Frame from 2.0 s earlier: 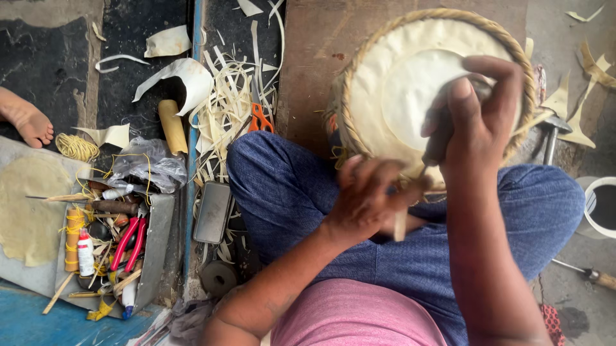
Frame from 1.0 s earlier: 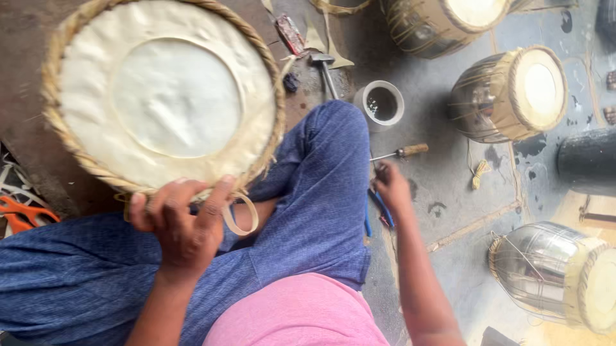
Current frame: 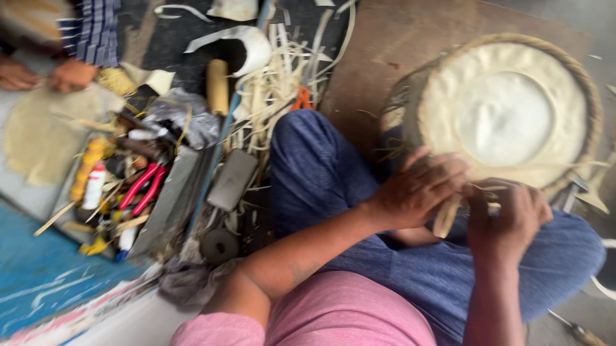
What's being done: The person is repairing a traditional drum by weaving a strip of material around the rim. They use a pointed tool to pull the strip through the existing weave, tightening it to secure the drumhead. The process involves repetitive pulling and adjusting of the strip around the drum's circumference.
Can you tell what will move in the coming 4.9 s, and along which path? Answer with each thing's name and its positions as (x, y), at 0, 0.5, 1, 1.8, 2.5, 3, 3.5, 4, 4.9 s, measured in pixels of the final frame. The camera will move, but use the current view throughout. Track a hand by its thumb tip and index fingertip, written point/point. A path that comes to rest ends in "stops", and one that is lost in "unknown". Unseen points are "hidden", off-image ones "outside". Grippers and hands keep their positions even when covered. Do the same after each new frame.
metal drum with cream hide head and braided rim: (501, 123) (486, 132) (478, 131) (462, 125) (491, 124) (493, 126) (486, 122) (486, 117) (476, 113)
awl with dark wooden handle: hidden hidden hidden (593, 331) (551, 315) outside (573, 259) (562, 260) (510, 283)
long cream rawhide strip: (447, 216) (497, 185) (593, 178) (572, 132) stops
left hand: (449, 198)/(466, 177) (437, 214)/(464, 185) (451, 213)/(453, 182) (429, 207)/(431, 195) (470, 213)/(477, 191) (463, 220)/(478, 197) (468, 215)/(476, 194) (450, 176)/(449, 173) (463, 204)/(474, 195)
right hand: (470, 190)/(483, 200) (526, 192)/(531, 170) (535, 171)/(519, 171) (567, 204)/(563, 202) (534, 308)/(562, 314) outside outside outside (509, 301)/(515, 257)

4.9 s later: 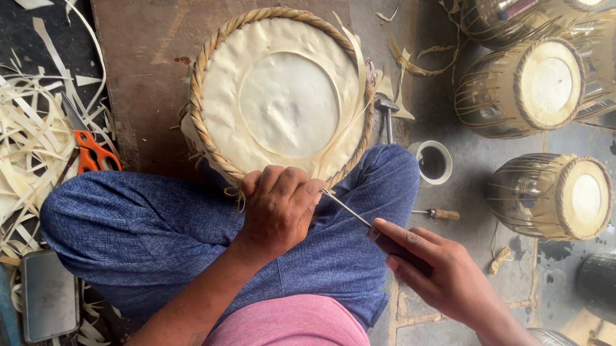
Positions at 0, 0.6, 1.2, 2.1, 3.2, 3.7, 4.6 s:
metal drum with cream hide head and braided rim: (281, 104) (278, 101) (275, 103) (300, 120) (326, 115) (325, 119) (328, 126)
awl with dark wooden handle: (385, 241) (384, 232) (372, 229) (321, 239) (355, 258) (364, 272) (337, 240)
long cream rawhide strip: (350, 123) (350, 123) (350, 123) (350, 123) (355, 261) (324, 207) (327, 137)
left hand: (318, 197)/(322, 184) (316, 192)/(320, 179) (316, 191)/(320, 177) (315, 198)/(317, 175) (333, 190)/(347, 187) (374, 249)/(369, 240) (320, 191)/(298, 198)
right hand: (390, 262)/(378, 219) (383, 251)/(375, 213) (366, 248)/(359, 211) (335, 241)/(310, 214) (359, 227)/(344, 232) (364, 253)/(359, 250) (326, 257)/(332, 216)

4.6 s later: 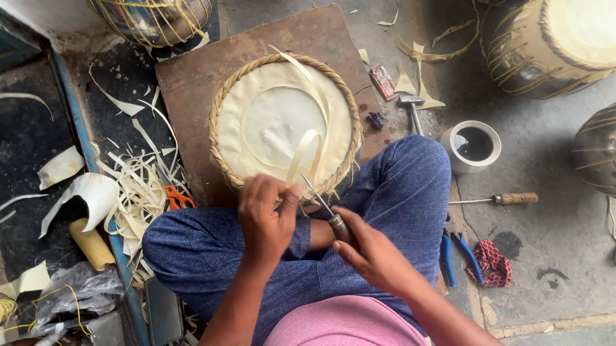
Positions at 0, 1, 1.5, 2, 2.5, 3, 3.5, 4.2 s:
metal drum with cream hide head and braided rim: (285, 130) (279, 129) (279, 129) (276, 126) (272, 127) (281, 119) (281, 121) (282, 128)
awl with dark wooden handle: (339, 227) (334, 233) (335, 234) (335, 234) (332, 236) (456, 224) hidden hidden
long cream rawhide strip: (308, 140) (316, 140) (300, 129) (314, 178) (308, 164) (296, 168) (296, 166) (334, 238)
left hand: (300, 184)/(286, 194) (300, 174)/(291, 180) (298, 171)/(290, 179) (298, 172)/(289, 175) (298, 176)/(286, 175) (303, 185)/(288, 172) (297, 184)/(291, 181) (289, 204)/(287, 194)
right hand: (334, 245)/(337, 208) (325, 243)/(312, 222) (308, 183)/(301, 169) (308, 184)/(305, 175) (314, 219)/(318, 206) (461, 235)/(478, 220) (414, 192)/(412, 189) (376, 236)/(370, 219)

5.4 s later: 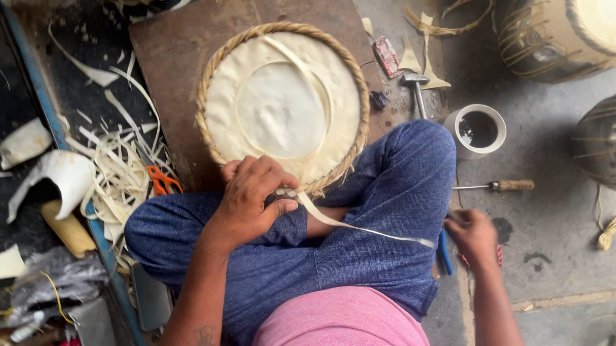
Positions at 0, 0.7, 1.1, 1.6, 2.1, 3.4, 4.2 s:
metal drum with cream hide head and braided rim: (283, 111) (266, 113) (264, 112) (262, 112) (266, 110) (250, 106) (255, 103)
awl with dark wooden handle: (452, 223) (358, 155) (291, 129) (241, 161) hidden (364, 200) (367, 229)
left hand: (298, 205)/(294, 185) (293, 207)/(289, 188) (293, 201)/(287, 188) (295, 203)/(287, 185) (293, 198)/(285, 184) (280, 186)/(279, 181) (289, 185)/(290, 177)
right hand: (445, 220)/(459, 212) (410, 129)/(449, 63) (309, 104)/(329, 71) (219, 194)/(237, 175) (178, 179)/(222, 188) (386, 222)/(358, 189) (377, 242)/(375, 209)

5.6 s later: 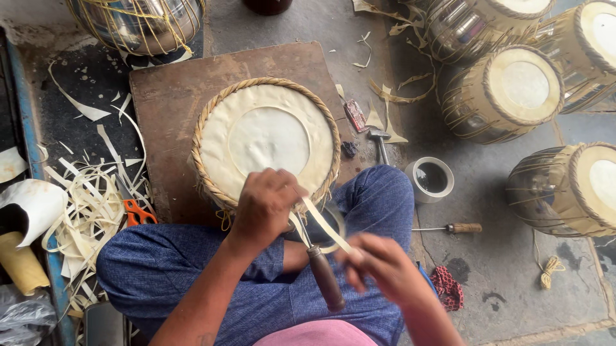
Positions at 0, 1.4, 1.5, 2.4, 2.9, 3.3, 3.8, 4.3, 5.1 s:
awl with dark wooden handle: (320, 264) (319, 255) (317, 255) (316, 257) (315, 261) (384, 312) (413, 270) stops
long cream rawhide strip: (327, 229) (300, 148) (303, 147) (305, 157) (317, 158) (313, 180) (304, 173) (317, 179) (333, 255)
left hand: (296, 192)/(303, 191) (287, 195)/(279, 198) (280, 193)/(272, 197) (284, 195)/(278, 196) (295, 201)/(287, 202) (291, 205)/(287, 202) (289, 206)/(287, 205) (298, 214)/(297, 210) (292, 221)/(288, 201)
right hand: (350, 251)/(340, 259) (313, 272)/(316, 233) (306, 267)/(306, 238) (305, 267)/(302, 241) (317, 258)/(292, 239) (392, 313)/(379, 285) (430, 244)/(433, 231) (302, 222)/(309, 233) (388, 250)/(379, 261)

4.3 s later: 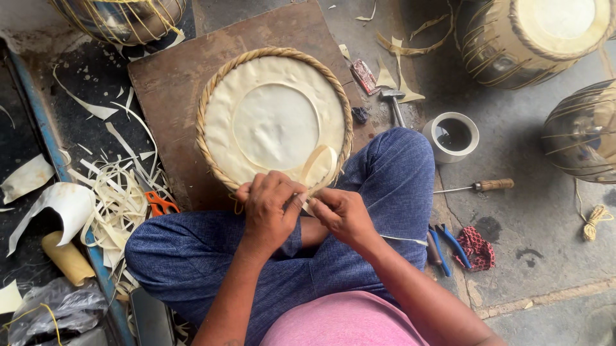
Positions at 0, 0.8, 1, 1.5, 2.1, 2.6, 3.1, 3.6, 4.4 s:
metal drum with cream hide head and braided rim: (274, 125) (275, 129) (277, 128) (275, 131) (269, 119) (275, 141) (260, 143) (255, 143) (249, 136)
awl with dark wooden handle: (430, 245) (430, 245) (430, 245) (430, 245) (430, 245) (439, 249) (443, 214) (344, 164) (323, 139)
long cream rawhide strip: (322, 156) (345, 234) (355, 233) (337, 236) (268, 40) (218, 38) (197, 41) (196, 42) (224, 42)
long cream rawhide strip: (390, 237) (390, 237) (390, 237) (338, 219) (302, 118) (333, 21) (265, 15) (356, 62) (317, 77)
left hand: (304, 194)/(304, 190) (300, 202)/(292, 182) (304, 202)/(303, 191) (282, 205)/(292, 192) (264, 157)/(246, 164) (264, 114)/(248, 127) (289, 133)/(259, 121) (292, 145)/(262, 125) (293, 136)/(262, 118)
right hand: (311, 201)/(319, 211) (401, 224)/(392, 235) (393, 220)/(387, 227) (341, 234)/(332, 238) (453, 198)/(458, 200) (427, 253)/(445, 239) (452, 238)/(447, 221) (365, 192)/(361, 152) (357, 171)/(344, 135)

